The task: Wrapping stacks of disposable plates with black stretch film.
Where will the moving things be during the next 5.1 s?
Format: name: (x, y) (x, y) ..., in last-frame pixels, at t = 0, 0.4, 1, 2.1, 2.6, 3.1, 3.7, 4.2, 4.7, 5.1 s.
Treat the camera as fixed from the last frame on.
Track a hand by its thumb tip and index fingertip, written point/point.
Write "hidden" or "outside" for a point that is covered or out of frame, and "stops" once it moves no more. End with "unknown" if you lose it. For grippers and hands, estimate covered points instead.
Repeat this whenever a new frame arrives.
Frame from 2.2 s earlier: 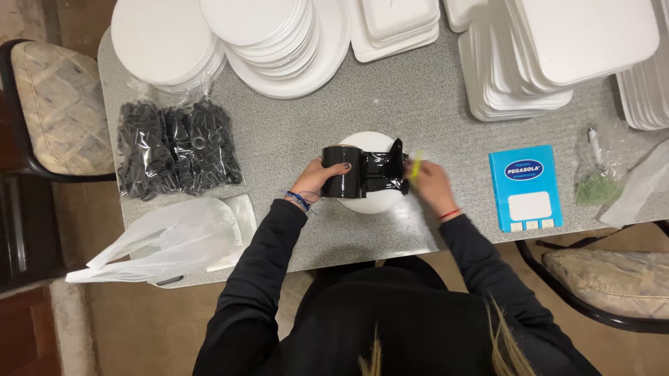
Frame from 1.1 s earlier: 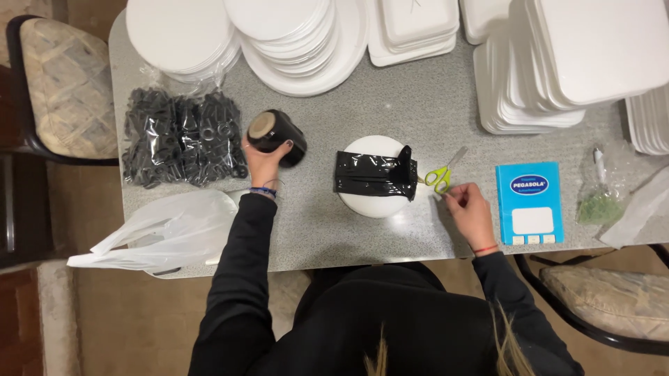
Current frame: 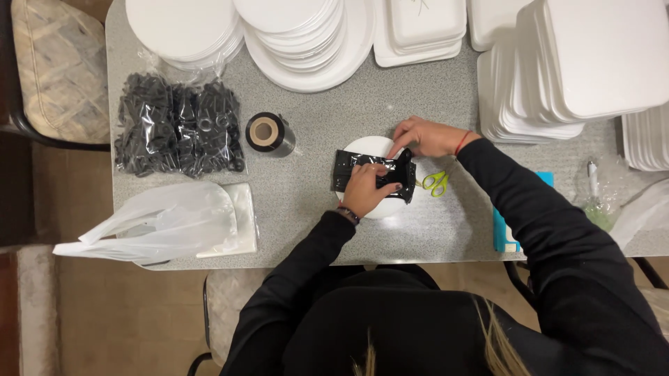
small stack of round white plates: (373, 175) (373, 175) (373, 175) (373, 175) (373, 175) (369, 176) (352, 163) (376, 165) (375, 166) (383, 182)
green-handled scissors: (437, 182) (437, 182) (437, 182) (437, 182) (437, 182) (437, 182) (441, 171) (467, 186) stops
left hand: (397, 184)/(385, 164) (388, 193)/(380, 192) (367, 192)/(360, 195) (370, 191)/(382, 171) (348, 175)/(330, 153) (333, 174)/(329, 157) (310, 161)/(311, 145) (329, 155)/(331, 138) (320, 162)/(323, 144) (282, 158)/(229, 145)
right hand: (411, 159)/(388, 159) (398, 167)/(391, 160) (373, 165)/(377, 157) (394, 197)/(385, 177) (385, 200)/(387, 176) (397, 170)/(404, 151) (419, 190)/(412, 173) (427, 148)/(419, 129) (404, 154)/(405, 133) (408, 173)/(412, 157)

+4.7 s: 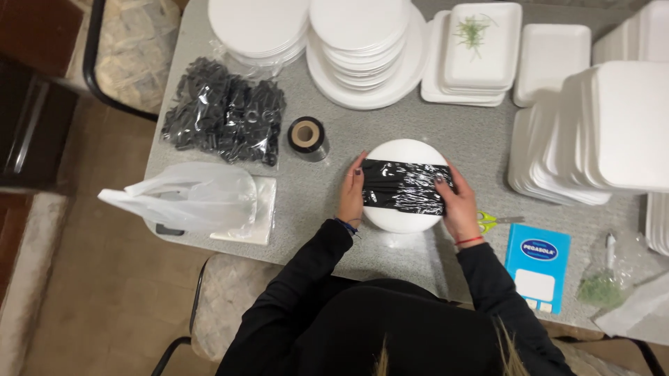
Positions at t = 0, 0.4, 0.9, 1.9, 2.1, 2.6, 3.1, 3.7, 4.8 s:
black stretch film roll: (308, 138) (308, 138) (319, 135) (394, 177) (394, 178) (397, 182) (381, 187) (358, 181) (329, 194)
small stack of round white plates: (406, 186) (406, 204) (405, 211) (401, 216) stops
left hand: (357, 169)/(363, 154) (320, 158)/(276, 134) (331, 152)/(298, 112) (393, 187)/(386, 158) (399, 192)/(386, 159) (404, 197)/(389, 161) (363, 189)/(373, 175) (326, 178)/(360, 173) (307, 187)/(328, 185)
right hand: (437, 180)/(441, 161) (434, 200)/(439, 187) (435, 198)/(444, 190) (409, 180)/(409, 155) (424, 172)/(427, 154) (433, 169)/(434, 171) (444, 160)/(444, 165) (451, 157)/(452, 160) (486, 143)/(484, 148)

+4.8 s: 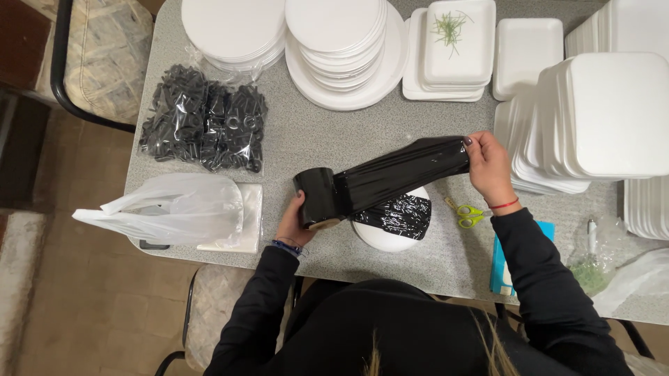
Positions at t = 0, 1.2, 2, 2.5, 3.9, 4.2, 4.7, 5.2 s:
black stretch film roll: (318, 197) (296, 159) (292, 171) (296, 143) (303, 143) stops
small stack of round white plates: (391, 214) (391, 214) (391, 214) (391, 214) (388, 219) (396, 156) (382, 138) (382, 142)
left hand: (295, 192)/(316, 189) (280, 146)/(294, 146) (286, 158)/(287, 160) (298, 128)/(290, 129) (310, 129)/(284, 133) stops
right hand: (468, 139)/(467, 144) (481, 132)/(480, 138) (461, 118)/(460, 123) (454, 129)/(451, 133) (409, 206)/(419, 200) (429, 155)/(431, 158) (407, 141)/(410, 147) (425, 140)/(437, 150)

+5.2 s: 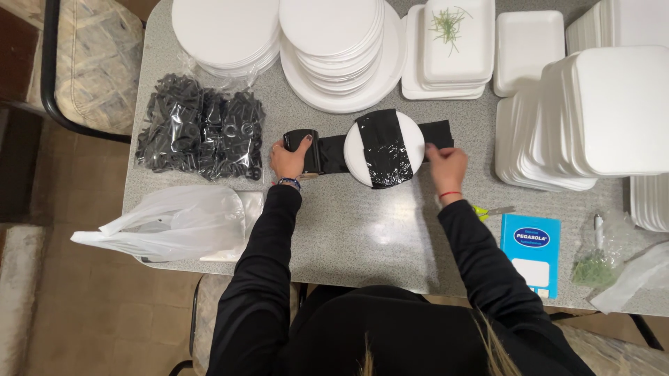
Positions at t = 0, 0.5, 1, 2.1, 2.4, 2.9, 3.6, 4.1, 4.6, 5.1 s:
black stretch film roll: (301, 153) (301, 152) (300, 152) (306, 187) (310, 208) (310, 211) (309, 211) (309, 206) (318, 208) (318, 208)
small stack of round white plates: (384, 148) (384, 148) (381, 149) (388, 193) (391, 217) stops
left hand: (309, 139)/(283, 142) (314, 140)/(283, 141) (313, 145)/(281, 141) (317, 182)/(288, 171) (322, 204)/(290, 190) (322, 206)/(289, 192) (323, 205)/(287, 190) (322, 203)/(291, 185) (370, 216)/(352, 184) (401, 238)/(403, 205)
right hand: (427, 146)/(440, 156) (444, 142)/(455, 146) (451, 139)/(460, 140) (459, 197)/(463, 198) (460, 224)/(465, 226) (427, 195)/(437, 181) (405, 187)/(414, 170) (458, 223)/(467, 229) (456, 228)/(461, 229) (452, 216)/(458, 216)

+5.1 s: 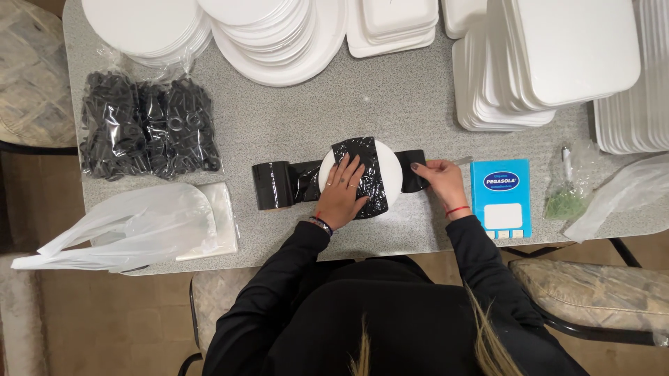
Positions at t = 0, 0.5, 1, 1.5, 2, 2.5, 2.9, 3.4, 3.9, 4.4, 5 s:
small stack of round white plates: (361, 178) (359, 178) (359, 178) (348, 181) (351, 180) (345, 177) (337, 177) (343, 182) (340, 182) (346, 184) (348, 186)
left hand: (367, 199)/(362, 165) (373, 200)/(369, 164) (389, 219)/(384, 172) (384, 212)/(382, 170) (382, 209)/(386, 171) (371, 205)/(372, 167) (363, 212)/(370, 183) (370, 209)/(383, 191) (372, 206)/(384, 189) (377, 210)/(389, 194) (367, 212)/(361, 174)
right hand: (416, 166)/(424, 166) (413, 167)/(414, 164) (404, 170)/(405, 166) (402, 174)/(399, 167) (421, 171)/(421, 169) (423, 173)/(424, 171) (424, 173)/(425, 171) (428, 171)/(428, 167) (429, 166)/(427, 168) (426, 173)/(431, 161) (418, 170)/(424, 158)

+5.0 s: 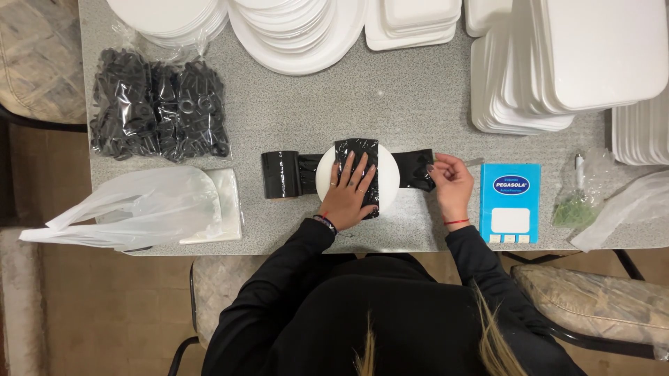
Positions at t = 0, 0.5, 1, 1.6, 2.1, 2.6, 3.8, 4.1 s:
left hand: (376, 207)/(372, 167) (378, 208)/(371, 166) (378, 209)/(371, 164) (379, 209)/(369, 167) (362, 197)/(363, 168) (357, 198)/(379, 179) (329, 188)/(317, 161) (327, 190)/(313, 164)
right hand: (430, 168)/(437, 156) (388, 171)/(393, 158) (383, 172)/(382, 160) (376, 195)/(373, 177) (369, 221)/(372, 189) (393, 169)/(394, 150) (388, 185)/(399, 162) (392, 181)/(402, 162)

